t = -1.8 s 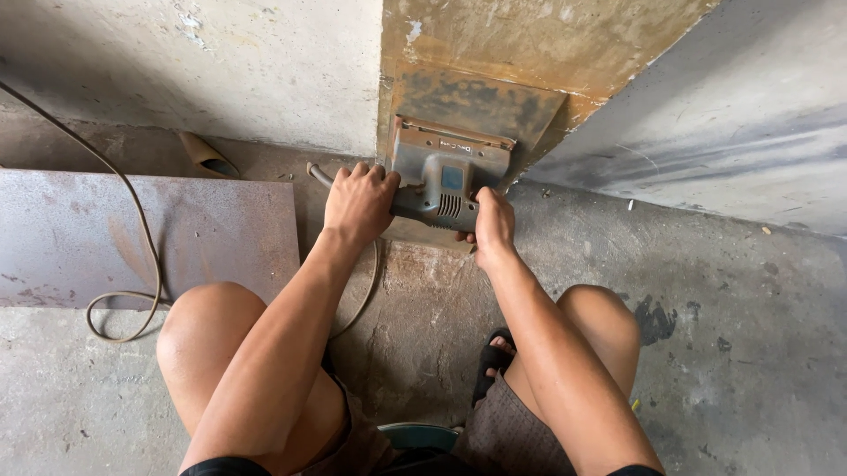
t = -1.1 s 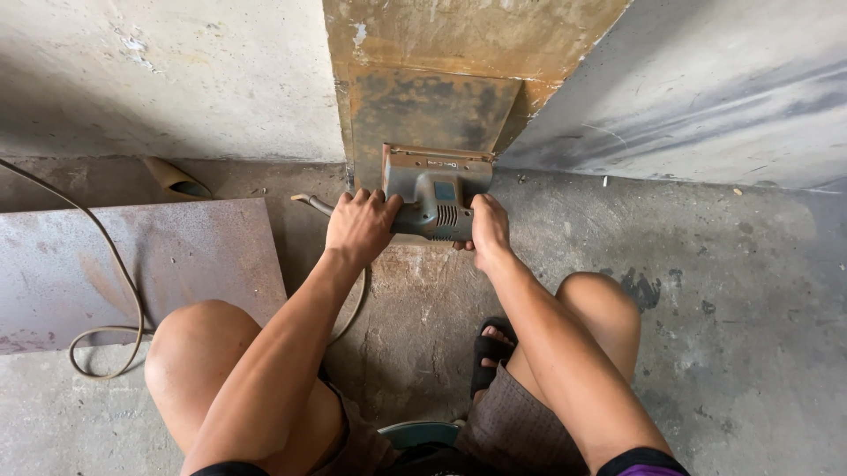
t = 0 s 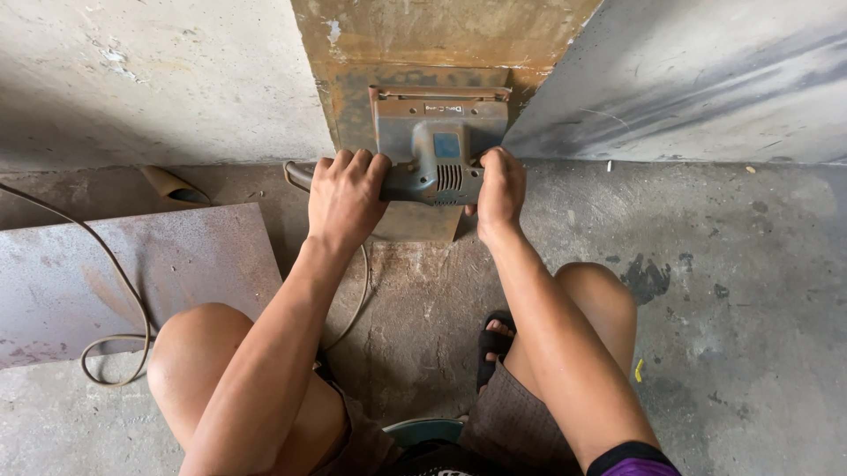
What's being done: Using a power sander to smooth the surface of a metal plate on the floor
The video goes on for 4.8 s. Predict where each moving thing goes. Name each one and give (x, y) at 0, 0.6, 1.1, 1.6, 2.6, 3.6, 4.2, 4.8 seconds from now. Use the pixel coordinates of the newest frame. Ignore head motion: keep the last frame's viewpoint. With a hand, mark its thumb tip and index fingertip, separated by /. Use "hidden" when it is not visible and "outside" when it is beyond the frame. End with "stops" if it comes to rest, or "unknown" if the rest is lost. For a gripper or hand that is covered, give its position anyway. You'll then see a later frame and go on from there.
grey corded power sander: (437, 149) (431, 170) (435, 140) (436, 143) (423, 140) (423, 144) (423, 141) (423, 150)
left hand: (377, 188)/(379, 171) (375, 201)/(380, 186) (376, 186)/(375, 164) (377, 189)/(378, 168) (370, 188)/(365, 165) stops
right hand: (489, 159)/(477, 172) (481, 180)/(471, 189) (489, 148)/(478, 159) (488, 152)/(477, 164) (478, 149)/(466, 159) (477, 152)/(464, 166) (476, 150)/(465, 165) (472, 159)/(460, 172)

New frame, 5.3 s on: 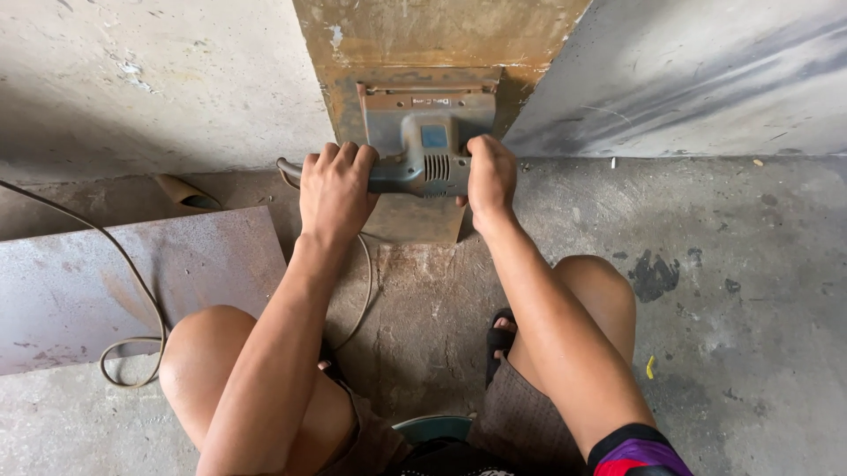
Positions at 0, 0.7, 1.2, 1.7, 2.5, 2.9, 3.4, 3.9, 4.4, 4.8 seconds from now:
grey corded power sander: (425, 141) (425, 141) (425, 146) (425, 147) (427, 143) (430, 139) (445, 138) (438, 146) (422, 132) (413, 134)
left hand: (370, 185)/(367, 164) (370, 181)/(366, 164) (369, 184)/(367, 165) (368, 187)/(368, 168) (370, 189)/(370, 167) (372, 179)/(373, 162) (385, 181)/(387, 164) (379, 180)/(380, 166) (361, 180)/(360, 161) (350, 185)/(351, 161)
right hand: (475, 148)/(464, 162) (473, 145)/(462, 161) (476, 147)/(463, 162) (471, 151)/(461, 166) (472, 145)/(464, 160) (476, 139)/(467, 156) (501, 135)/(485, 153) (490, 149)/(475, 160) (476, 146)/(461, 153) (465, 148)/(453, 158)

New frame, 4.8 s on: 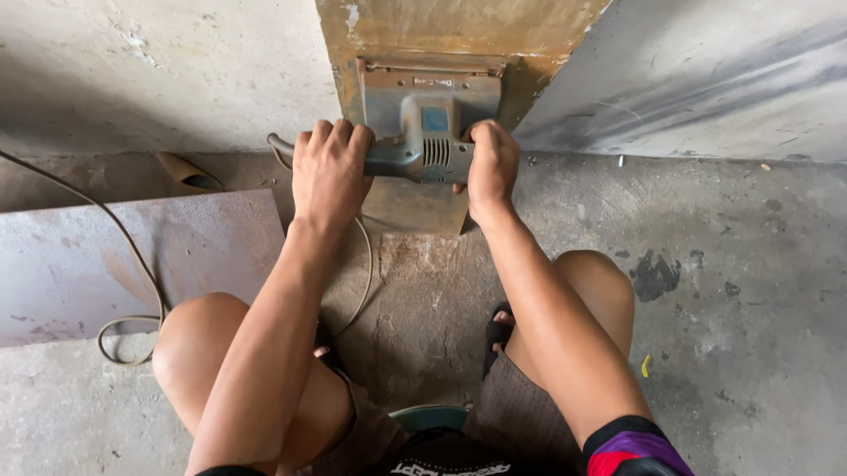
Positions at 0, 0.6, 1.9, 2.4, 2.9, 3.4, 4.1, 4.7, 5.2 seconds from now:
grey corded power sander: (426, 124) (414, 141) (409, 123) (410, 140) (407, 161) (399, 162) (392, 156) (390, 156) (404, 176)
left hand: (359, 174)/(362, 150) (350, 183)/(352, 159) (342, 163)/(341, 144) (345, 176)/(347, 159) (344, 185)/(350, 176) (335, 190)/(340, 176) (329, 186)/(333, 172) (330, 188)/(333, 177) (376, 220)/(362, 200)
right hand: (478, 141)/(465, 151) (463, 151)/(453, 162) (457, 132)/(448, 142) (452, 146)/(446, 156) (441, 174)/(438, 185) (428, 172)/(423, 189) (414, 149)/(413, 181) (400, 153)/(409, 180) (411, 170)/(422, 183)

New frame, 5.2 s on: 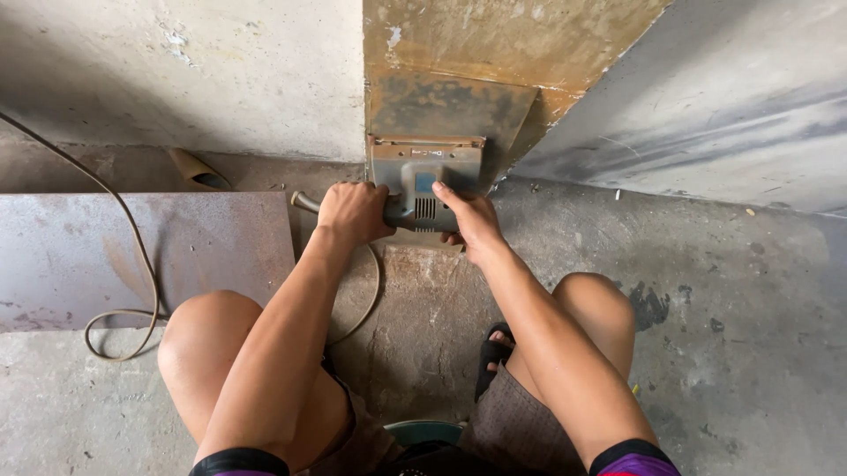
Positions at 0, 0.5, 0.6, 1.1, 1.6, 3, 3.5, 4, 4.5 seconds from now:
grey corded power sander: (422, 185) (432, 173) (430, 185) (443, 182) (433, 195) (413, 216) (413, 185) (421, 183) (428, 216)
left hand: (389, 226)/(377, 206) (392, 211)/(383, 193) (390, 219)/(383, 205) (401, 212)/(397, 200) (393, 225)/(389, 214) (372, 238)/(370, 230) (365, 209)/(369, 202) (374, 214)/(374, 203) (387, 231)/(386, 230)
right hand: (434, 179)/(440, 194) (441, 171)/(447, 195) (433, 182)/(443, 205) (446, 175)/(461, 192) (435, 184)/(449, 205) (411, 197)/(430, 219) (414, 166)/(444, 185) (415, 168)/(436, 185) (422, 195)/(446, 209)

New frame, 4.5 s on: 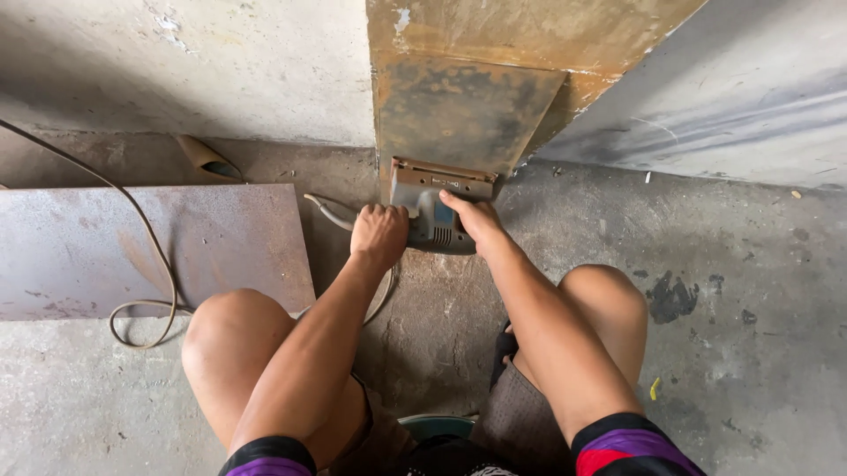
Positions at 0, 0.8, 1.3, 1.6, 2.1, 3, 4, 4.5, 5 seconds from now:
grey corded power sander: (438, 209) (454, 199) (473, 172) (458, 206) (462, 175) (440, 190) (448, 206) (448, 190) (462, 196)
left hand: (396, 224)/(395, 222) (417, 226)/(415, 221) (429, 208)/(426, 194) (419, 236)/(418, 228) (415, 212)/(414, 196) (393, 220)/(393, 208) (410, 247)/(402, 224) (411, 239)/(401, 213) (429, 245)/(418, 218)
right hand: (430, 190)/(457, 201) (466, 187)/(490, 207) (493, 151)/(508, 174) (473, 192)/(483, 216) (498, 154)/(498, 176) (460, 173)/(466, 197) (467, 185)/(470, 212) (470, 171)/(473, 195) (484, 172)/(486, 202)

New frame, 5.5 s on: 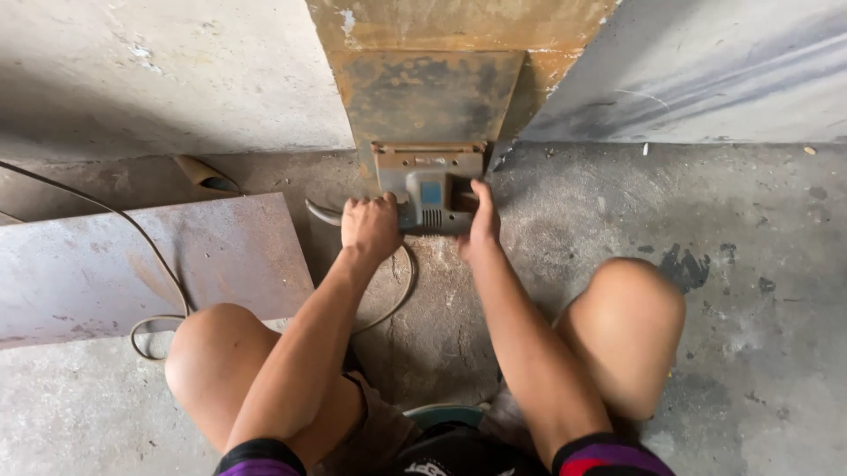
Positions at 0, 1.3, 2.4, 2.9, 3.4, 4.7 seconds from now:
grey corded power sander: (427, 190) (431, 189) (416, 211) (416, 194) (417, 178) (507, 268)
left hand: (396, 239)/(384, 215) (399, 233)/(391, 209) (388, 248)/(381, 225) (388, 237)/(380, 212) (384, 226)/(377, 201) (516, 340)/(492, 294)
right hand: (467, 181)/(462, 195) (469, 204)/(468, 199) (446, 217)/(446, 217) (450, 207)/(451, 205) (454, 193)/(457, 191) (536, 271)/(558, 284)

